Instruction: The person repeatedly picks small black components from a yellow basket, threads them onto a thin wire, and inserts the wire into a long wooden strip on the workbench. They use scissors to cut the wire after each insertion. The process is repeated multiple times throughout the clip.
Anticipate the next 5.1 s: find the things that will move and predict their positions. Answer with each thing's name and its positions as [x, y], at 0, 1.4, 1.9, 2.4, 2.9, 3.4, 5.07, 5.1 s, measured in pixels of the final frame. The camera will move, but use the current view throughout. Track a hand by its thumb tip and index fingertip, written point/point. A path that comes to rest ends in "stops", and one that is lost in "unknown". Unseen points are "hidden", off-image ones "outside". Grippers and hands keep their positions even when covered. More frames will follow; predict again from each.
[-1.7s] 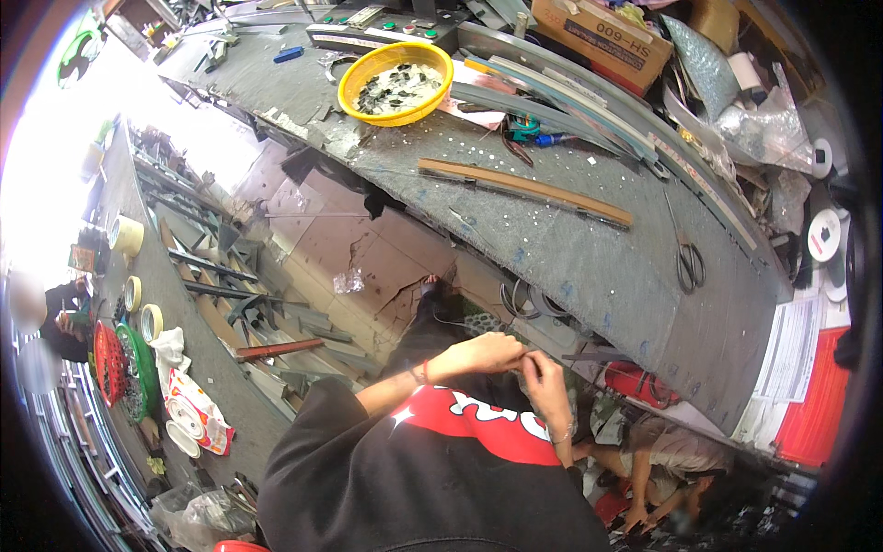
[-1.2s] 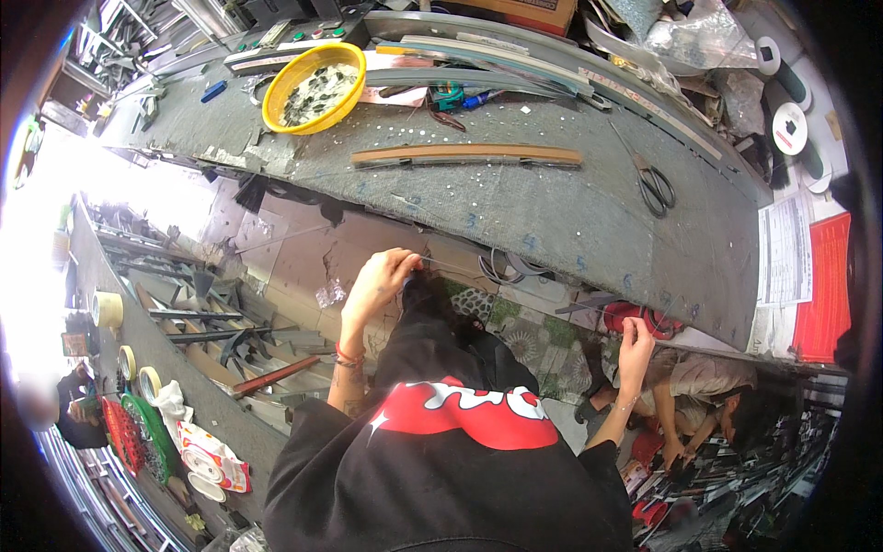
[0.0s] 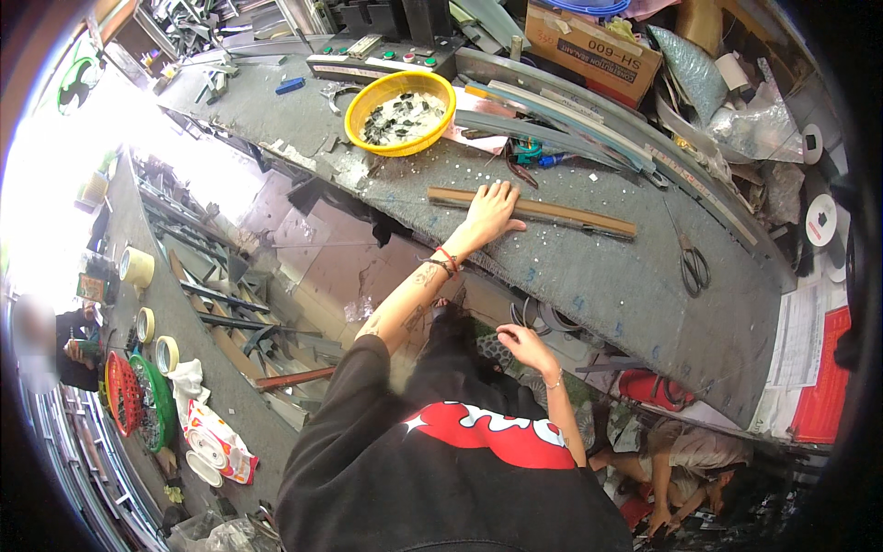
long wood-coloured strip: [531, 211] [344, 167] [368, 170] stops
thin dark wire: [491, 331] [535, 309] [655, 371] [667, 400] [685, 425] [635, 363] hidden hidden
left hand: [519, 226]/[515, 190] [347, 158]/[334, 162] [502, 240]/[511, 218] [617, 406]/[654, 372] [581, 363]/[579, 361] [567, 383]/[590, 347] [549, 238]/[543, 243] [549, 240]/[545, 240]
right hand: [500, 336]/[500, 331] [674, 386]/[669, 387] [703, 400]/[701, 397] [684, 420]/[681, 418] [752, 472]/[752, 466] [666, 397]/[667, 388] [760, 344]/[757, 349] [759, 347]/[756, 352]

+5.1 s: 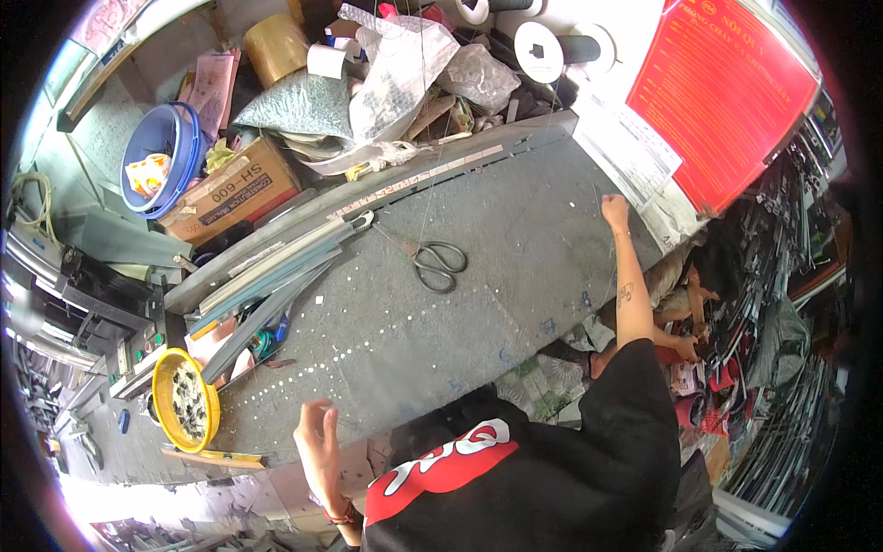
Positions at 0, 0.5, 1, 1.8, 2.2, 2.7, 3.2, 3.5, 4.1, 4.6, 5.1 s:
thin dark wire: hidden hidden [369, 347] [360, 358] [364, 341] [422, 442] [422, 388] [423, 359] [424, 309] [447, 163] [456, 93]
small dark cutter blade: hidden [598, 196] [415, 360] [325, 335] [324, 318] [437, 173] [528, 178] [500, 219] [435, 245] [528, 133] [458, 76]
left hand: [329, 414]/[329, 412] [327, 402]/[325, 390] [325, 357]/[318, 367] [387, 383]/[391, 384] [400, 379]/[406, 391] [397, 464]/[395, 467] [302, 362]/[292, 347] [328, 332]/[317, 317] [381, 323]/[374, 316] [443, 176]/[441, 166] [457, 98]/[458, 102]
right hand: [598, 194]/[602, 198] [595, 199]/[603, 201] [448, 341]/[430, 340] [359, 328]/[335, 326] [359, 313]/[336, 311] [440, 177]/[436, 170] [537, 182]/[537, 175] [513, 226]/[514, 219] [448, 251]/[449, 245] [533, 144]/[536, 139] [468, 70]/[465, 62]

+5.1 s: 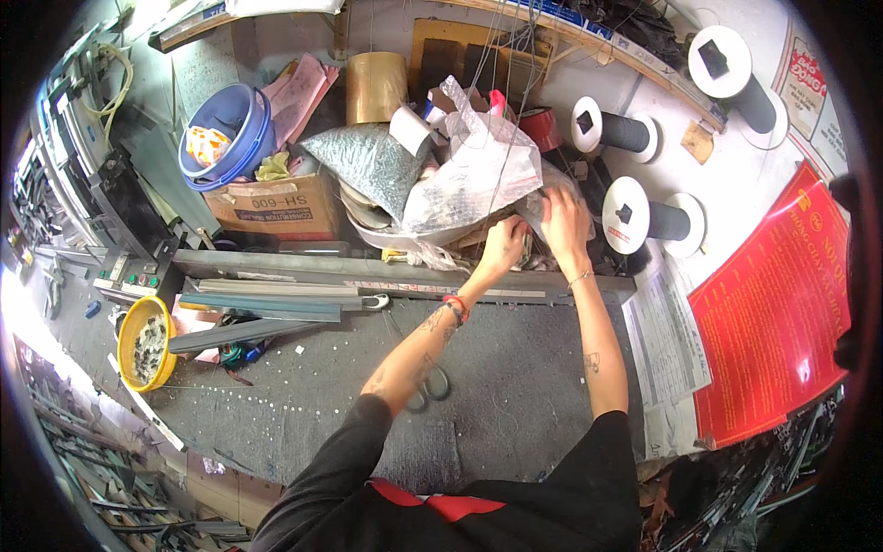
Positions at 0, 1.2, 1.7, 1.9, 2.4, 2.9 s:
long wood-coloured strip: [145, 404] [145, 404] [113, 432] hidden hidden hidden
left hand: [524, 226]/[525, 229] [183, 408]/[167, 405] [146, 461]/[139, 457] [101, 491]/[95, 498] unknown
right hand: [548, 202]/[550, 193] [494, 316]/[498, 300] [181, 447]/[174, 433] [127, 497]/[115, 481] unknown

